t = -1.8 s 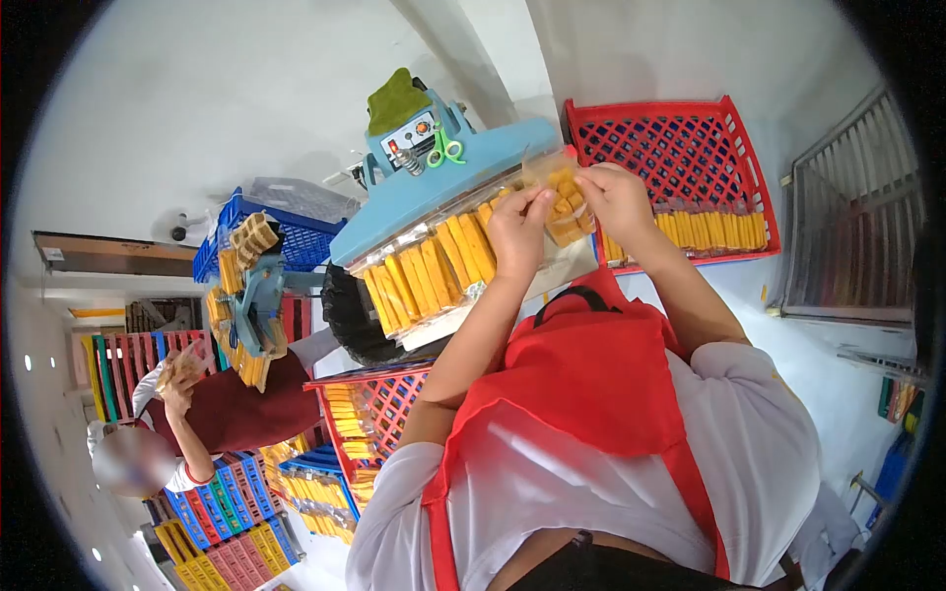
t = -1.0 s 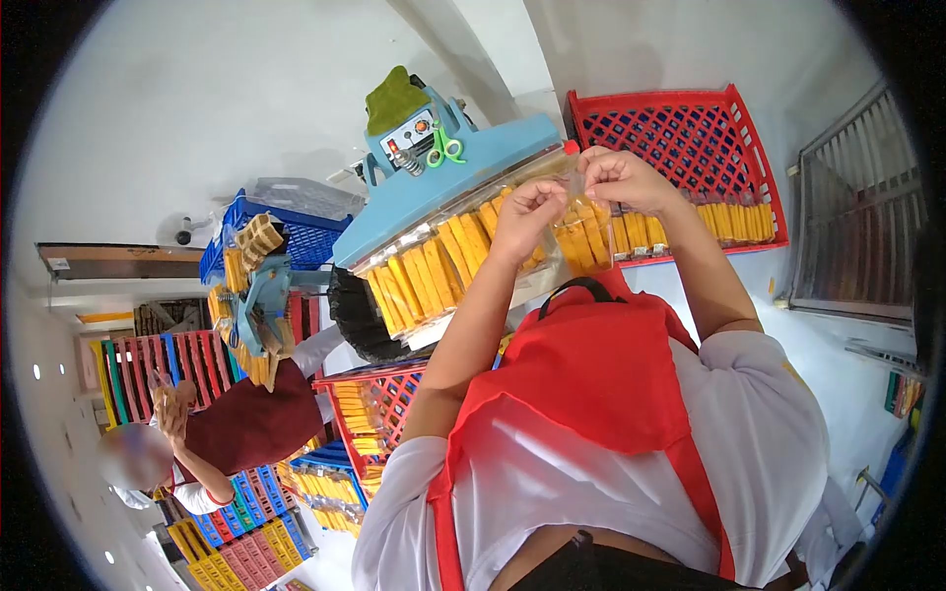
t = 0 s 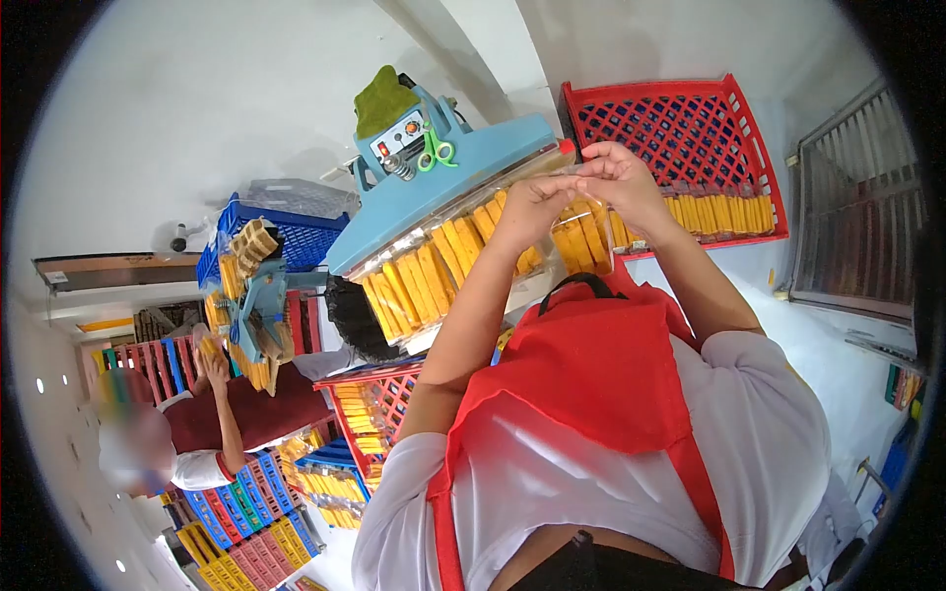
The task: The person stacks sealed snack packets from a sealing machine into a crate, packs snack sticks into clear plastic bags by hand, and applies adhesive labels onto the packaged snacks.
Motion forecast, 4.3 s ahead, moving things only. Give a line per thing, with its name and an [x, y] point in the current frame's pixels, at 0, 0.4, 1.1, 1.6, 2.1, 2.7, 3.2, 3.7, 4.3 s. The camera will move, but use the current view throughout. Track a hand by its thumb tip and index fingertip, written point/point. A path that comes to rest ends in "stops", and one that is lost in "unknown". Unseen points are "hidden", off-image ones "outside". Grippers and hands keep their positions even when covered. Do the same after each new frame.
clear bag of yellow snack sticks: [581, 235] [580, 235] [582, 232] [586, 233] [584, 223] [578, 205] [596, 222] [609, 229] [623, 178]
left hand: [575, 194]/[584, 185] [570, 192]/[578, 181] [573, 193]/[579, 175] [577, 197]/[581, 172] [559, 183]/[562, 181] [544, 170]/[540, 168] [586, 182]/[592, 172] [595, 182]/[600, 169] [572, 157]/[578, 142]
right hand: [584, 184]/[583, 153] [586, 181]/[582, 153] [582, 177]/[576, 174] [589, 188]/[586, 194] [586, 170]/[583, 174] [568, 154]/[567, 160] [605, 178]/[597, 174] [606, 182]/[596, 182] [638, 157]/[642, 161]

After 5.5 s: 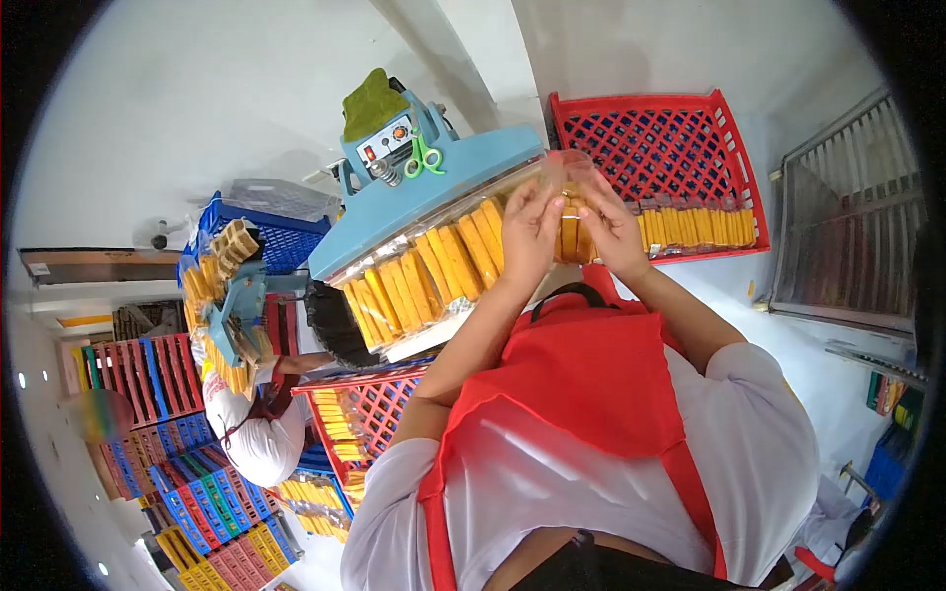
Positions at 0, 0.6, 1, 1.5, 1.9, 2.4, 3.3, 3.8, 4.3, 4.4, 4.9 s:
clear bag of yellow snack sticks: [572, 222] [588, 230] [588, 230] [584, 231] [584, 238] [580, 247] [582, 245] [580, 249] stops
left hand: [562, 202]/[553, 181] [562, 201]/[561, 200] [558, 207]/[558, 204] [556, 211]/[559, 211] [564, 224]/[565, 217] [562, 207]/[566, 207] [563, 202]/[569, 197] [560, 207]/[567, 196] [566, 220]/[576, 211] [566, 222]/[577, 211] [567, 218]/[570, 204]
right hand: [583, 213]/[581, 186] [600, 197]/[597, 193] [596, 200]/[591, 199] [597, 208]/[595, 205] [594, 216]/[593, 210] [588, 201]/[585, 200] [591, 191]/[599, 181] [593, 196]/[601, 198] [594, 198]/[602, 199] [592, 199]/[601, 200] [585, 199]/[584, 195]

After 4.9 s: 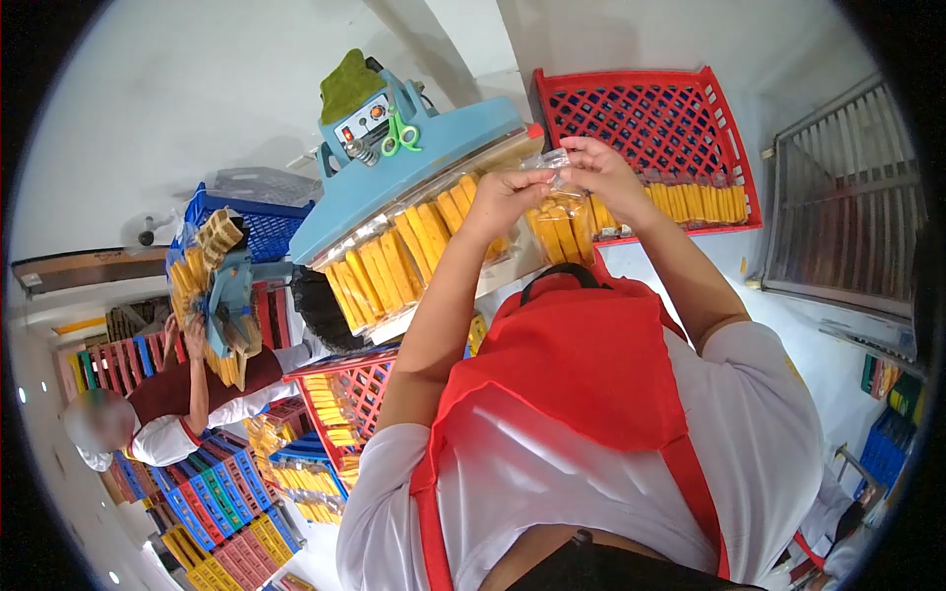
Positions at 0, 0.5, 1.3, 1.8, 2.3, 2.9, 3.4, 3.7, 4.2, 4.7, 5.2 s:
clear bag of yellow snack sticks: [562, 226] [570, 219] [550, 189] [523, 192] [524, 190] [526, 189] [520, 197] [497, 201] [497, 201] [497, 201] hidden
clear bag of yellow snack sticks with green and white label: hidden hidden hidden hidden [399, 451] [399, 451] [399, 451] [399, 451] [399, 451] [399, 451] [379, 492]
left hand: [547, 191]/[550, 177] [550, 184]/[549, 173] [513, 150]/[506, 147] [518, 197]/[497, 174] [402, 361]/[394, 347] [383, 370]/[378, 358] [355, 320]/[357, 314] [368, 328]/[357, 325] [427, 436]/[437, 435] [433, 444]/[435, 441] [360, 505]/[357, 499]
right hand: [565, 171]/[564, 166] [572, 165]/[566, 171] [536, 142]/[529, 147] [512, 169]/[510, 166] [507, 170]/[513, 170] [506, 168]/[518, 166] [510, 159]/[512, 158] [458, 124]/[462, 122] [318, 252]/[318, 244] [312, 281]/[296, 271] [307, 401]/[302, 395]

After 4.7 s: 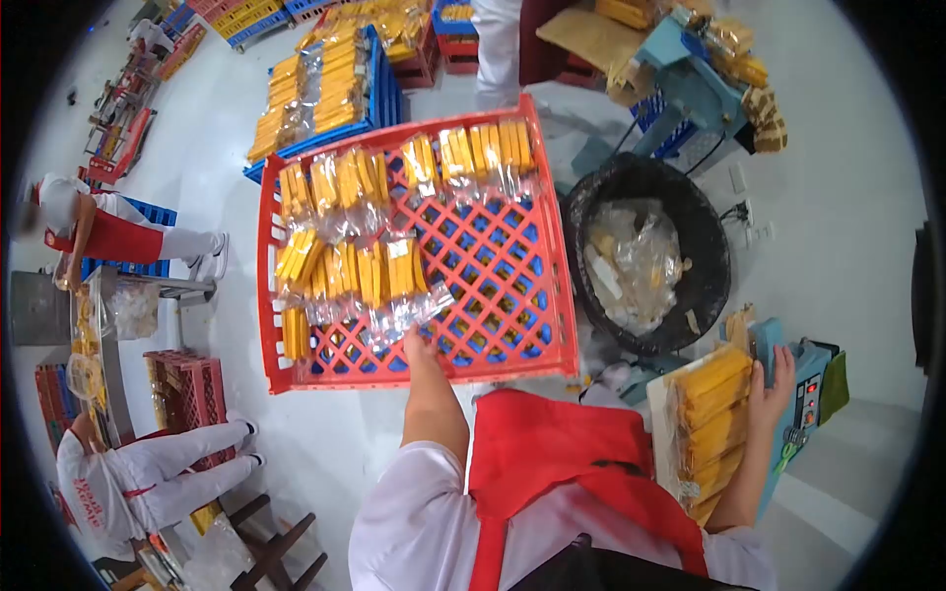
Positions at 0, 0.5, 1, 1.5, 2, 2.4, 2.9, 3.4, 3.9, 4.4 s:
clear bag of yellow snack sticks with green and white label: [404, 269] [402, 349] [574, 375] [609, 449] [595, 358] [538, 322] [573, 354] [563, 336] [614, 344] [524, 361]
left hand: [416, 320]/[417, 318] [380, 330]/[391, 321] [463, 560]/[34, 259] [638, 573]/outside [588, 563]/[545, 308] [562, 460]/[521, 280] [539, 322]/[624, 334] [515, 358]/[636, 345] [567, 366]/[659, 362] [375, 341]/[476, 309]
right hand: [763, 365]/[779, 347] [667, 337]/[664, 308] [682, 491]/[563, 424] [654, 572]/[672, 396] [704, 497]/[671, 387] [673, 481]/[692, 367] [560, 355]/[527, 308] [711, 269]/[696, 204] [687, 265]/[674, 273] [766, 469]/[766, 420]

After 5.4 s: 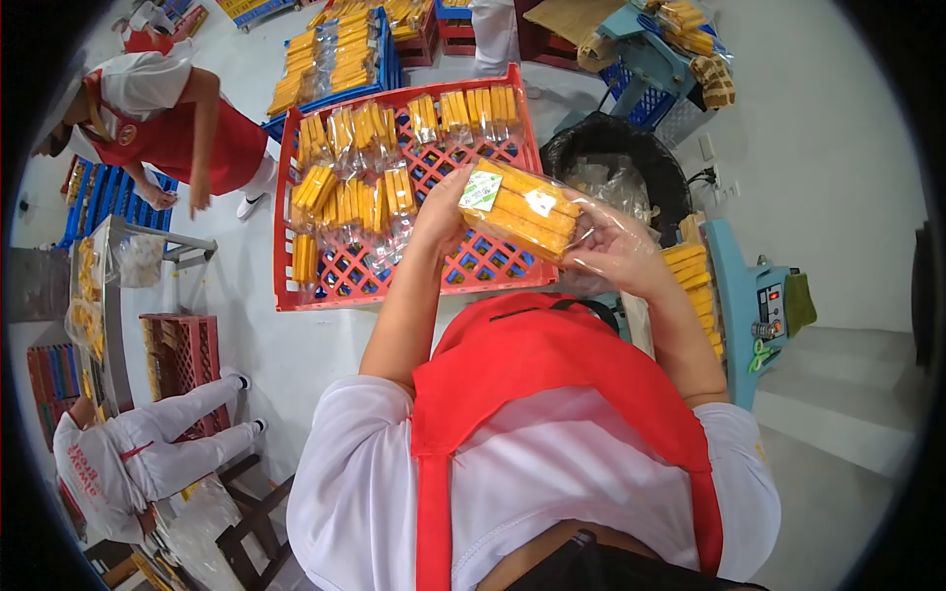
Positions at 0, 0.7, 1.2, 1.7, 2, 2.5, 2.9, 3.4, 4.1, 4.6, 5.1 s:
clear bag of yellow snack sticks with green and white label: [520, 210] [520, 219] [520, 232] [515, 238] [526, 250] [516, 238] [527, 243] [526, 252] [527, 254] [526, 237] [515, 229]
left hand: [469, 163]/[488, 167] [465, 172]/[484, 175] [450, 180]/[472, 181] [451, 195]/[474, 196] [473, 211]/[497, 214] [454, 198]/[478, 197] [457, 200]/[483, 198] [466, 206]/[490, 205] [474, 220]/[497, 223] [461, 198]/[489, 193] [472, 222]/[471, 179]
right hand: [570, 265]/[563, 201] [577, 253]/[562, 211] [581, 260]/[569, 223] [598, 249]/[586, 226] [594, 251]/[584, 234] [581, 285]/[575, 246] [580, 292]/[571, 251] [575, 287]/[565, 256] [604, 281]/[594, 259] [588, 283]/[584, 259] [603, 286]/[595, 238]

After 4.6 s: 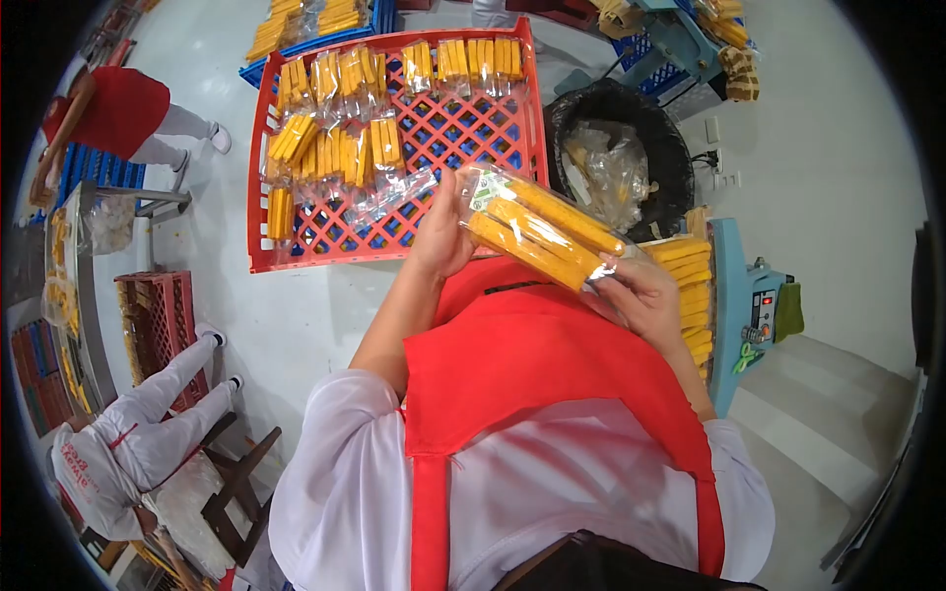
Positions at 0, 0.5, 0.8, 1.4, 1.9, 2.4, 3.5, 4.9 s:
clear bag of yellow snack sticks with green and white label: [538, 229] [529, 222] [534, 233] [610, 182] [616, 157] [608, 197] [558, 186] [507, 214]
left hand: [467, 177]/[499, 172] [482, 212]/[481, 155] [488, 207]/[494, 167] [582, 216]/[550, 126] [608, 158]/[586, 91] [594, 137]/[640, 156] [532, 141]/[579, 151] [392, 202]/[396, 203]
right hand: [601, 286]/[599, 260] [617, 292]/[617, 242] [620, 283]/[611, 238] [638, 158]/[632, 153] [657, 164]/[629, 123] [604, 111]/[583, 110] [552, 120]/[538, 140] [526, 249]/[525, 253]

